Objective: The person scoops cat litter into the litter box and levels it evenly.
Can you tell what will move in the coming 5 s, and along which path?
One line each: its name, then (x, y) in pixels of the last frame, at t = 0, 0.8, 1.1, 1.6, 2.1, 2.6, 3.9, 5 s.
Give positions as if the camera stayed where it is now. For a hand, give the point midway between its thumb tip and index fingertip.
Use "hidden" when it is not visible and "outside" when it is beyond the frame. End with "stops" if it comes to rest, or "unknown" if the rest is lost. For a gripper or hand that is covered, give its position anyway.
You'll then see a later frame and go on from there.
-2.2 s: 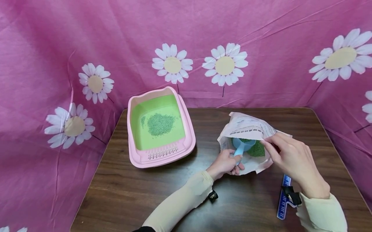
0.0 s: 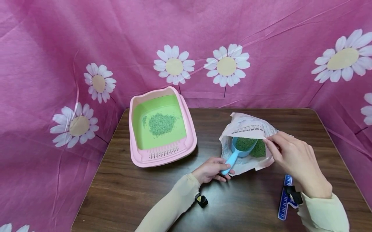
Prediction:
light blue plastic scoop: (240, 150) (241, 150) (241, 151) (241, 152) (241, 153) (239, 155) (229, 160) (218, 161)
left hand: (237, 169) (235, 170) (234, 171) (232, 173) (231, 174) (228, 175) (215, 180) (199, 184)

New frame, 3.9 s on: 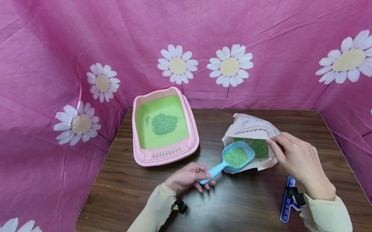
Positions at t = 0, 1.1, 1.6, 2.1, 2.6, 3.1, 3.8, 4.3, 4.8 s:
light blue plastic scoop: (232, 160) (220, 161) (214, 159) (199, 150) (186, 140) (174, 132) (162, 125) (160, 122) (161, 122)
left hand: (217, 180) (201, 184) (193, 182) (179, 176) (169, 167) (161, 159) (155, 148) (156, 143) (158, 139)

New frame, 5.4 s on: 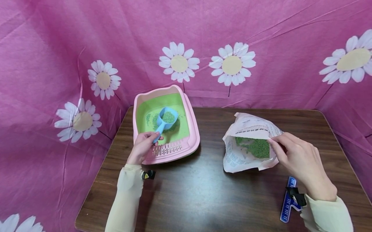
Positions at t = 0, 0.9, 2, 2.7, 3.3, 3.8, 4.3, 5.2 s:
left hand: (163, 135) (163, 131) (164, 131) (165, 129) (164, 128) (163, 128) stops

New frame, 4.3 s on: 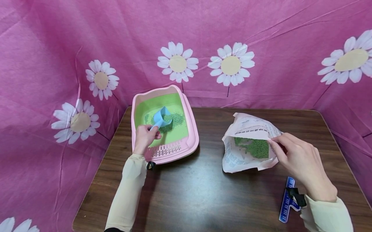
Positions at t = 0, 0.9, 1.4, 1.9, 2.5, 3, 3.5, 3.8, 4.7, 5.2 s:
light blue plastic scoop: (162, 119) (159, 117) (158, 116) (157, 116) (156, 114) (153, 112) (154, 112) (153, 112) (158, 109) (167, 110)
left hand: (161, 128) (159, 128) (159, 127) (158, 127) (157, 127) (155, 128) (154, 127) (153, 127) (150, 125) (154, 128)

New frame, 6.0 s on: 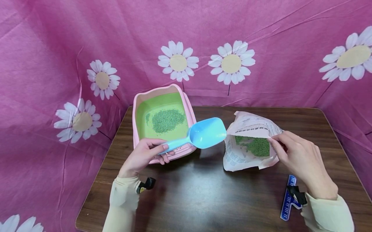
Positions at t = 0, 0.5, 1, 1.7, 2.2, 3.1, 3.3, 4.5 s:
light blue plastic scoop: (199, 136) (218, 153) (225, 154) (235, 155) (241, 152) (249, 150) (250, 150) (252, 149)
left hand: (173, 148) (192, 162) (208, 163) (228, 165) (236, 161) (244, 158) (246, 157) (253, 156)

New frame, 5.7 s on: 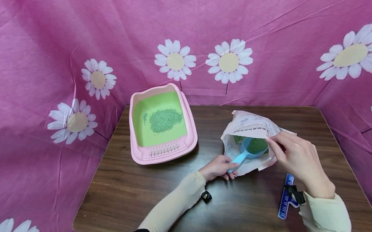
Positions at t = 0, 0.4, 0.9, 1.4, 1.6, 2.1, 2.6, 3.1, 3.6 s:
light blue plastic scoop: (250, 150) (248, 150) (249, 150) (248, 151) (248, 151) (247, 152) (245, 151) (242, 153) (237, 154)
left hand: (243, 169) (240, 170) (239, 170) (239, 170) (239, 171) (237, 171) (234, 171) (230, 174) (220, 177)

